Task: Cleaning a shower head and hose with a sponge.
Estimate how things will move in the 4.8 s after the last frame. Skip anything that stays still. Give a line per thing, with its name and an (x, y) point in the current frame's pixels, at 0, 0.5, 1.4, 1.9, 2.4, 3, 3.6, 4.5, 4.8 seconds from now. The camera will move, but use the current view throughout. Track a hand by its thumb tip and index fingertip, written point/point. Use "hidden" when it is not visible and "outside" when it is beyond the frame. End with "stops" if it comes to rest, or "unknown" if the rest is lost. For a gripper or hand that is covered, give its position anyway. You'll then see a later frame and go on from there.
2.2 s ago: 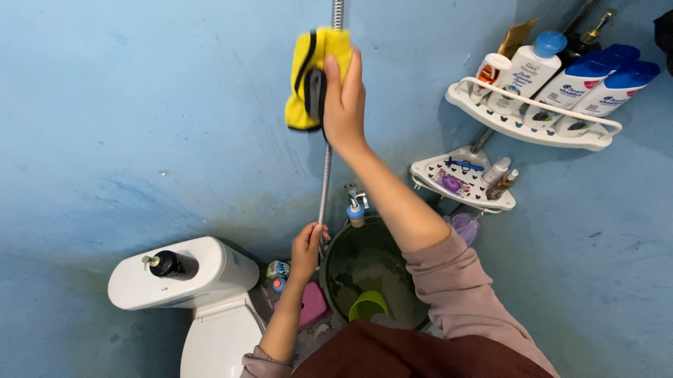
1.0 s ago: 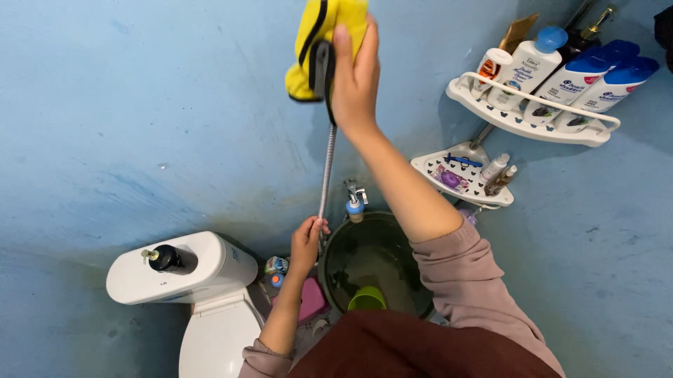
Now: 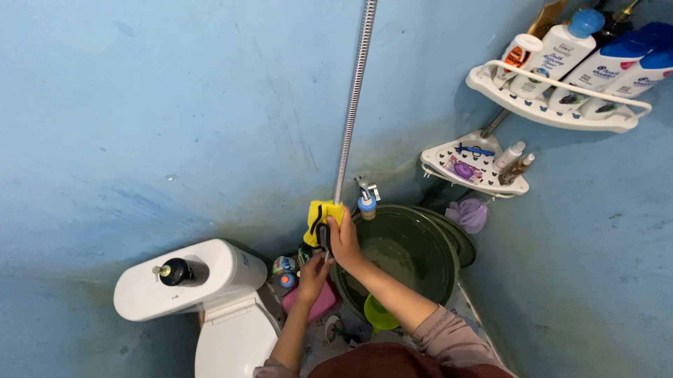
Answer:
yellow cleaning cloth with dark trim: (321, 220) (320, 250) (331, 356) outside (359, 348) outside (358, 373) outside outside
flexible metal shower hose: (345, 152) (346, 172) (342, 260) (352, 293) outside (350, 339) outside (359, 341) outside
left hand: (331, 260)/(327, 256) (328, 280)/(325, 278) (340, 375)/(339, 363) outside outside outside outside outside outside
right hand: (331, 218)/(335, 204) (327, 249)/(332, 236) (340, 352)/(342, 331) (352, 373)/(353, 350) (357, 350)/(371, 320) outside (378, 370)/(370, 348) outside/(346, 375) outside/(357, 362)

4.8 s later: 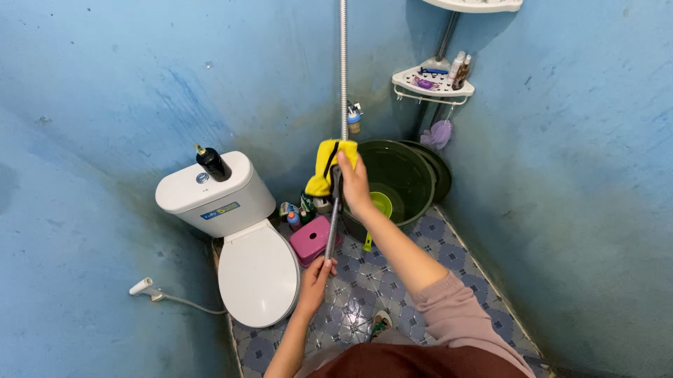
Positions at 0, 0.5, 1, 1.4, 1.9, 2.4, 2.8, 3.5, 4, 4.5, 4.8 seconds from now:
yellow cleaning cloth with dark trim: (328, 166) (325, 220) (323, 256) (328, 268) (336, 273) (348, 275) (326, 268) (346, 244) (360, 217) (343, 196) (339, 189)
flexible metal shower hose: (338, 200) (341, 169) (337, 189) (337, 204) (326, 214) (280, 217) (298, 207) (307, 198) (281, 189) (326, 156) (324, 146)
left hand: (329, 262)/(335, 266) (336, 276)/(333, 272) (330, 294)/(318, 277) (306, 269)/(312, 261) (328, 250)/(331, 245) (284, 239)/(291, 238) (301, 229)/(293, 218) (322, 224)/(318, 231) (299, 210)/(293, 216) (334, 185)/(333, 189) (328, 172)/(324, 180)
right hand: (343, 154)/(338, 154) (337, 208)/(330, 203) (332, 244)/(329, 237) (333, 258)/(332, 251) (331, 273)/(331, 259) (349, 280)/(346, 266) (330, 273)/(327, 259) (345, 251)/(344, 237) (361, 223)/(361, 214) (344, 201)/(343, 191) (338, 192)/(338, 182)

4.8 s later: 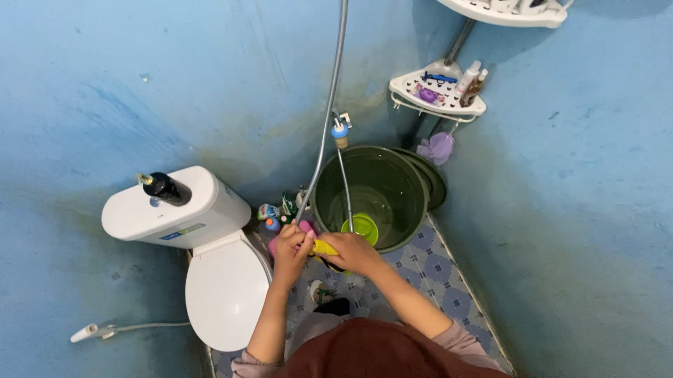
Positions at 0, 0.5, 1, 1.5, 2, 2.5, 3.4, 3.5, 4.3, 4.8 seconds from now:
yellow cleaning cloth with dark trim: (324, 249) (338, 221) (313, 216) (327, 202) (345, 184) (335, 192) (341, 178) (336, 177) (315, 182) (326, 169)
flexible metal shower hose: (308, 196) (245, 194) (301, 179) (315, 176) (279, 172) (350, 150) (301, 170) (294, 172) (337, 135) (305, 147)
left hand: (310, 233)/(306, 240) (262, 218)/(262, 227) (304, 211)/(304, 213) (289, 206)/(293, 216) (285, 209)/(286, 217) (327, 190)/(324, 200) (302, 206)/(301, 219) (303, 209)/(302, 221) (314, 187)/(315, 193) (310, 201)/(312, 204)
right hand: (322, 254)/(323, 239) (340, 226)/(338, 213) (316, 223)/(315, 210) (324, 210)/(325, 200) (347, 189)/(342, 179) (340, 198)/(334, 186) (349, 186)/(339, 174) (344, 186)/(336, 173) (325, 188)/(313, 176) (338, 171)/(325, 165)

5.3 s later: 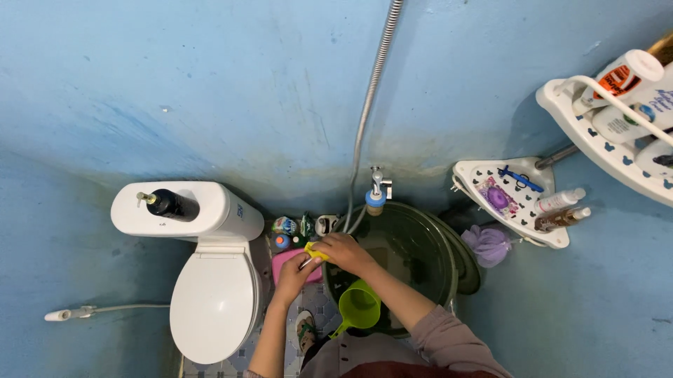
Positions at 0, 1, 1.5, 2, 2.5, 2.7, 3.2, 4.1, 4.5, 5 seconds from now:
yellow cleaning cloth with dark trim: (316, 251) (345, 222) (320, 247) (323, 244) (345, 225) (342, 229) (301, 256) (339, 233) (302, 264) (340, 243)
flexible metal shower hose: (352, 189) (325, 193) (370, 177) (344, 189) (336, 189) (359, 183) (365, 164) (358, 177) (365, 168) (343, 178)
left hand: (317, 260)/(316, 259) (301, 269)/(300, 278) (310, 262)/(306, 269) (308, 265)/(303, 273) (300, 271)/(297, 279) (299, 269)/(296, 277) (302, 261)/(301, 267) (300, 273)/(299, 281) (302, 271)/(301, 279) (307, 278)/(304, 289)
right hand: (322, 256)/(314, 246) (347, 218)/(346, 217) (327, 243)/(322, 240) (329, 240)/(322, 237) (351, 219)/(350, 215) (348, 223)/(346, 219) (310, 257)/(302, 251) (344, 227)/(342, 224) (308, 260)/(304, 255) (346, 240)/(341, 235)

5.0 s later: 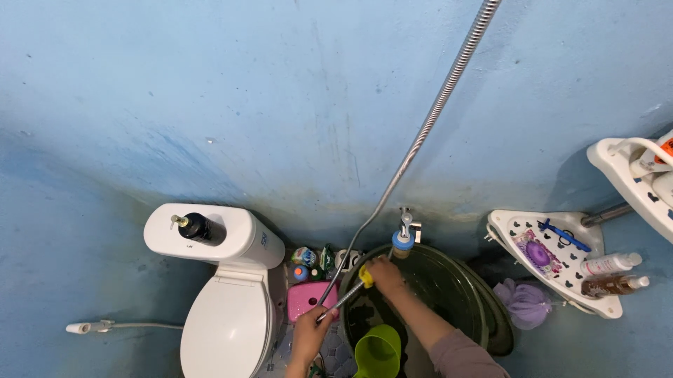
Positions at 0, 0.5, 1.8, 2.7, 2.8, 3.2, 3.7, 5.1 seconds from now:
yellow cleaning cloth with dark trim: (366, 274) (347, 279) (388, 290) (408, 307) (408, 309) (423, 303) (433, 279) (393, 294)
flexible metal shower hose: (377, 210) (387, 211) (367, 203) (382, 198) (379, 198) (414, 187) (427, 192) (427, 192)
left hand: (334, 310)/(329, 320) (322, 301)/(318, 307) (307, 269)/(323, 263) (340, 282)/(345, 268) (337, 280)/(346, 269) (335, 277)/(348, 263) (366, 270)/(375, 254) (378, 282)/(382, 277)
right hand: (373, 272)/(368, 266) (358, 280)/(350, 272) (380, 299)/(392, 283) (400, 315)/(413, 301) (400, 317)/(414, 302) (418, 308)/(425, 299) (435, 288)/(435, 277) (417, 282)/(399, 271)

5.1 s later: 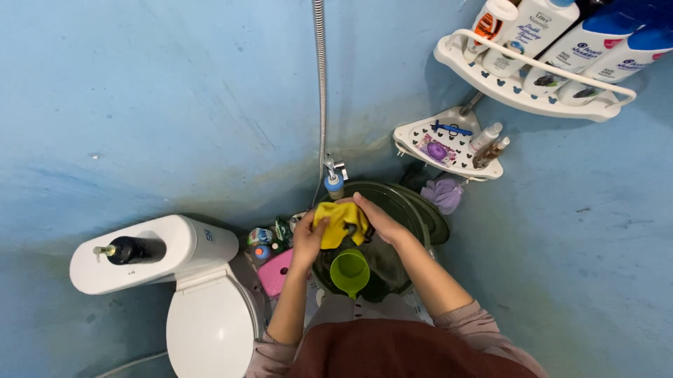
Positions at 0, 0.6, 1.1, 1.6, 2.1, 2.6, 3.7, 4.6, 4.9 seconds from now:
yellow cleaning cloth with dark trim: (340, 223) (354, 219) (350, 190) (319, 161) (322, 154) (333, 162) (330, 167) (332, 176) (325, 166)
left hand: (326, 219)/(328, 214) (349, 208)/(348, 207) (314, 211)/(307, 201) (302, 247)/(300, 241) (294, 250)/(293, 244) (312, 220)/(312, 213) (332, 170)/(314, 161) (328, 174)/(320, 165) (319, 164)/(314, 161)
right hand: (352, 203)/(338, 203) (362, 208)/(352, 206) (355, 193)/(352, 186) (314, 185)/(314, 168) (327, 171)/(318, 159) (334, 182)/(330, 171) (354, 173)/(353, 158) (383, 186)/(380, 170) (383, 190)/(380, 176)

